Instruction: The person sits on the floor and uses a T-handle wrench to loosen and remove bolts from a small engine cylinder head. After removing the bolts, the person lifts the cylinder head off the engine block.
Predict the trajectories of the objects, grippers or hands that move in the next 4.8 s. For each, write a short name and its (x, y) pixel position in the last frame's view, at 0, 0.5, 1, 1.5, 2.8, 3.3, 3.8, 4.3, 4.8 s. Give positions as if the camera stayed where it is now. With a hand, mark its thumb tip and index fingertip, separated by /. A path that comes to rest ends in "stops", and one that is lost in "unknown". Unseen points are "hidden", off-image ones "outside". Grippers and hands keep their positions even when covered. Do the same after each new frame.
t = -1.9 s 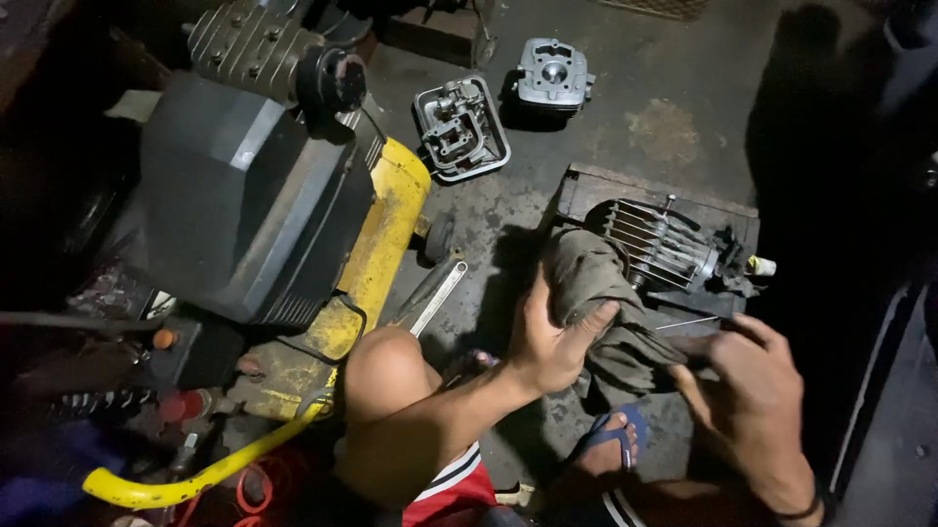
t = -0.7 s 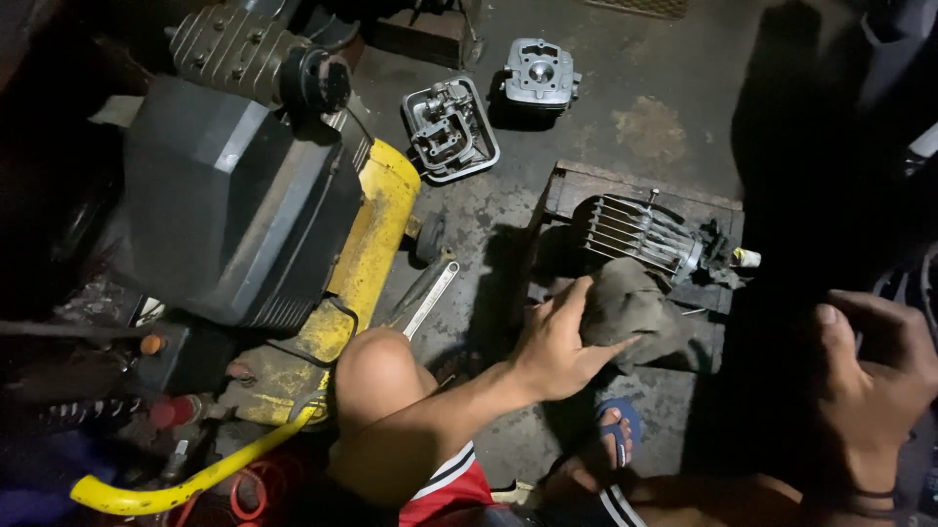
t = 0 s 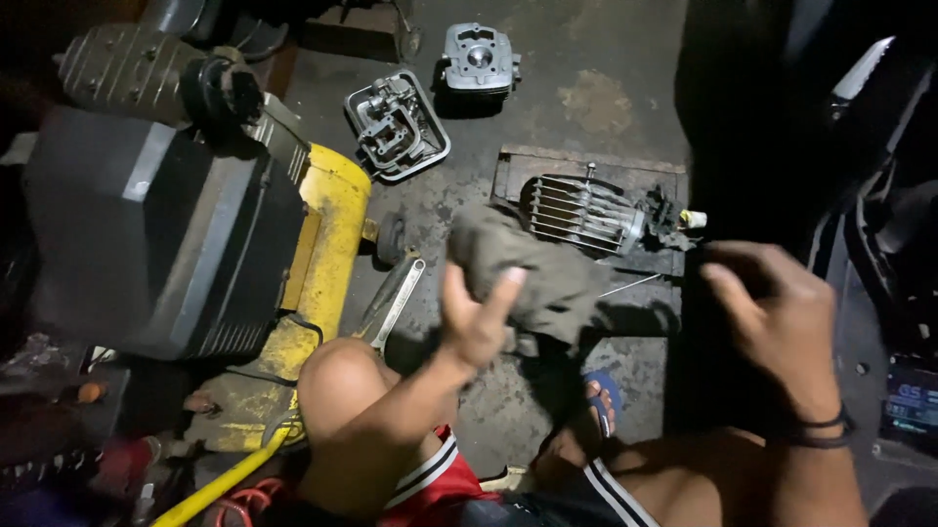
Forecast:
grey cloth rag: (531, 278) (445, 261) (458, 262) (563, 302) (552, 301) stops
metal T-handle wrench: (616, 290) (594, 302) (596, 304) (736, 251) (745, 217) (684, 183) (616, 179) (608, 205) (615, 208)
left hand: (515, 277)/(501, 237) (430, 252)/(373, 215) (457, 259)/(413, 208) (535, 311)/(586, 279) (567, 212)/(576, 180) (539, 204)/(547, 183) (548, 211)/(558, 186) (556, 221)/(568, 206) (551, 224)/(559, 208)
right hand: (709, 272)/(721, 247) (599, 311)/(583, 299) (602, 311)/(589, 293) (732, 272)/(732, 247) (686, 197)/(683, 173) (662, 197)/(662, 180) (594, 202)/(589, 193) (579, 217)/(573, 209) (577, 216)/(569, 207)

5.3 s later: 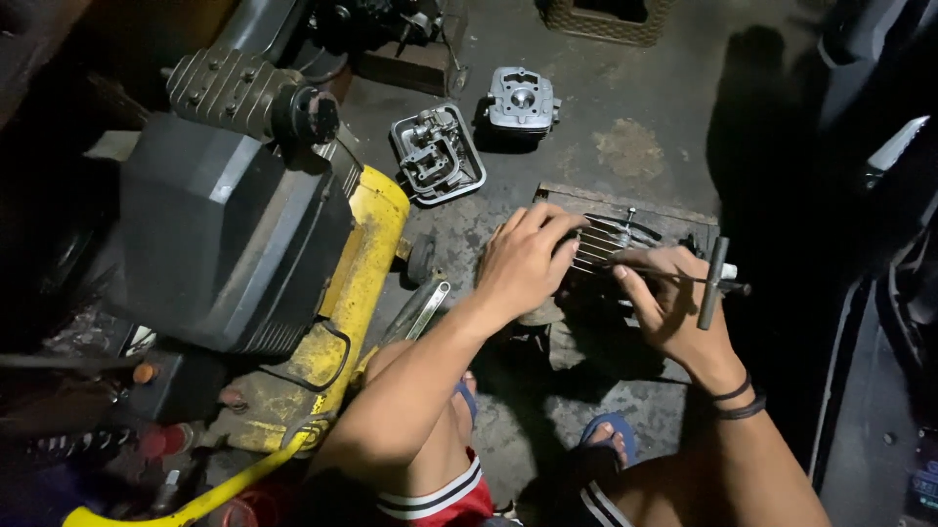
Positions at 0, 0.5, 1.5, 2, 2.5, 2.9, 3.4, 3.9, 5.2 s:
metal T-handle wrench: (667, 274) (654, 258) (629, 264) (591, 260) (596, 255) (594, 258) (611, 256) (620, 263) (625, 260)
left hand: (573, 245)/(580, 223) (563, 240)/(578, 221) (543, 255)/(543, 239) (510, 249)/(514, 235) (537, 264)/(537, 247) (526, 263)/(524, 244) (540, 252)/(534, 252) (551, 257)/(541, 248) (540, 256)/(543, 248)
right hand: (630, 266)/(614, 257) (614, 261)/(616, 254) (596, 275)/(631, 216) (669, 289)/(700, 227) (649, 282)/(652, 258) (653, 282)/(658, 264) (677, 274)/(683, 270) (691, 267)/(695, 273) (697, 265)/(701, 267)

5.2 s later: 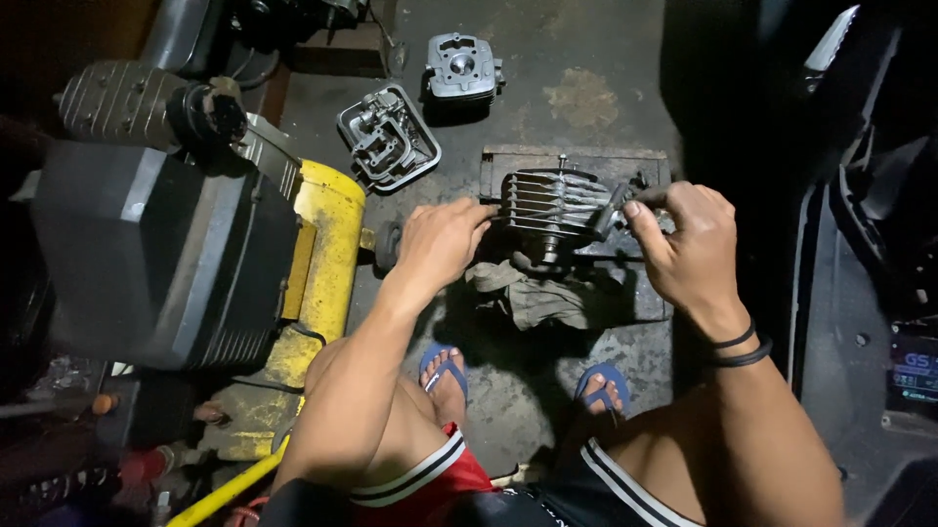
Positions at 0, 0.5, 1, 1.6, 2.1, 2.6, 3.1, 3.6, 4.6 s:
right hand: (631, 204)/(638, 206) (627, 206)/(635, 208) (624, 208)/(625, 204) (620, 205)/(622, 197) (624, 208)/(630, 203) (622, 213)/(629, 207) (616, 218)/(628, 194) (621, 214)/(636, 189) (666, 201)/(669, 176)

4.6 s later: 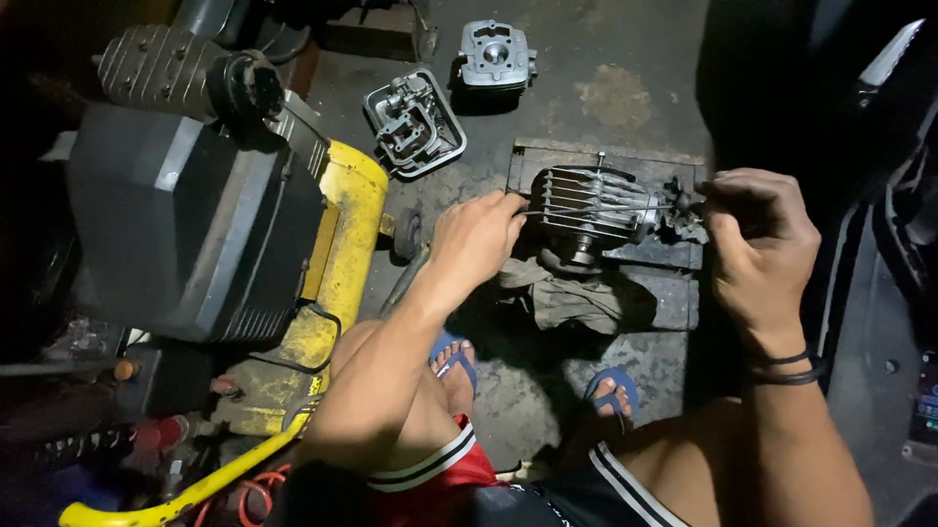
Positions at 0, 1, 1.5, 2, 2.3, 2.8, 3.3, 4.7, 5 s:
right hand: (716, 212)/(723, 187) (806, 199)/(790, 167) (859, 217)/(810, 167) (873, 224)/(832, 165) (870, 226)/(834, 166) (873, 232)/(834, 170) (872, 233)/(832, 166) (841, 224)/(817, 158) (837, 223)/(812, 157)

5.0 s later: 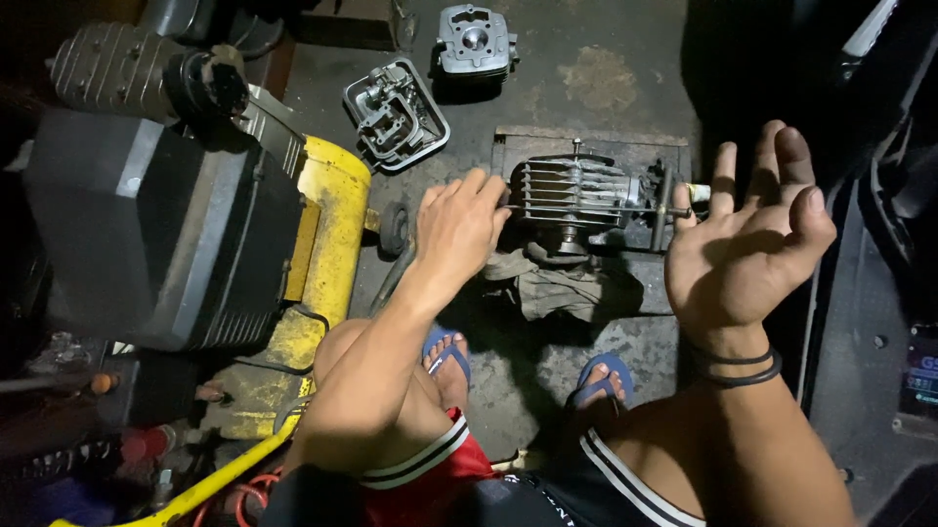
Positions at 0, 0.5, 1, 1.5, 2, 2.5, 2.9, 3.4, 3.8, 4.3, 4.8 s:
right hand: (815, 198)/(789, 131) (811, 194)/(783, 130) (800, 196)/(774, 131) (802, 190)/(774, 127) (801, 193)/(774, 132) (790, 187)/(768, 131) (794, 190)/(775, 132) (807, 183)/(775, 126) (805, 193)/(782, 130) (772, 185)/(766, 127) (816, 198)/(772, 133)

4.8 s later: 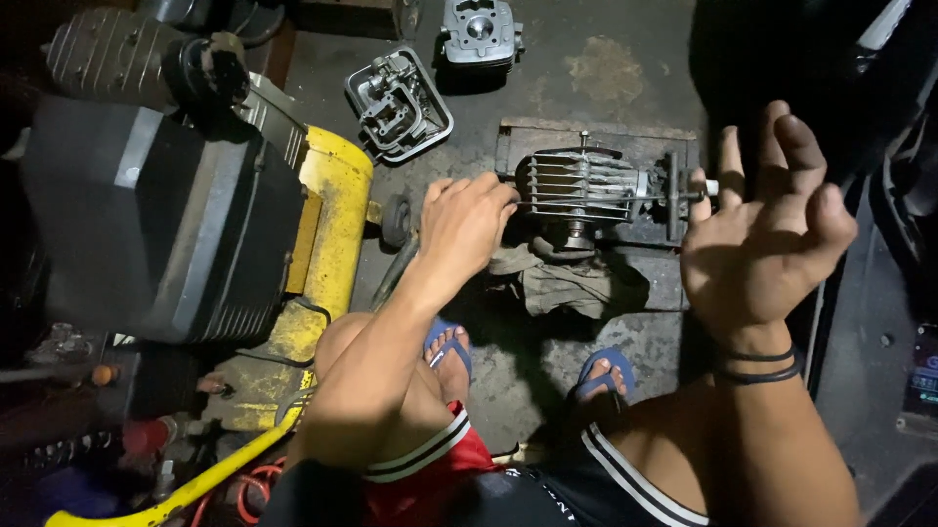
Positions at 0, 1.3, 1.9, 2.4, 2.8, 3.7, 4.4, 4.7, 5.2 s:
metal T-handle wrench: (613, 198) (612, 204) (614, 198) (611, 200) (618, 196) (718, 177) (739, 151) (751, 230) (728, 222)
left hand: (507, 207)/(509, 198) (511, 208)/(504, 189) (507, 208)/(506, 202) (509, 213)/(503, 194) (512, 202)/(512, 193) (555, 207)/(537, 155) (573, 216)/(570, 205) (603, 247)/(596, 184) (550, 225)/(544, 146)
right hand: (832, 193)/(787, 127) (796, 182)/(777, 124) (816, 182)/(792, 124) (806, 177)/(782, 126) (770, 172)/(763, 128) (804, 192)/(791, 146) (678, 223)/(683, 198) (668, 221)/(646, 217) (658, 215)/(640, 215)

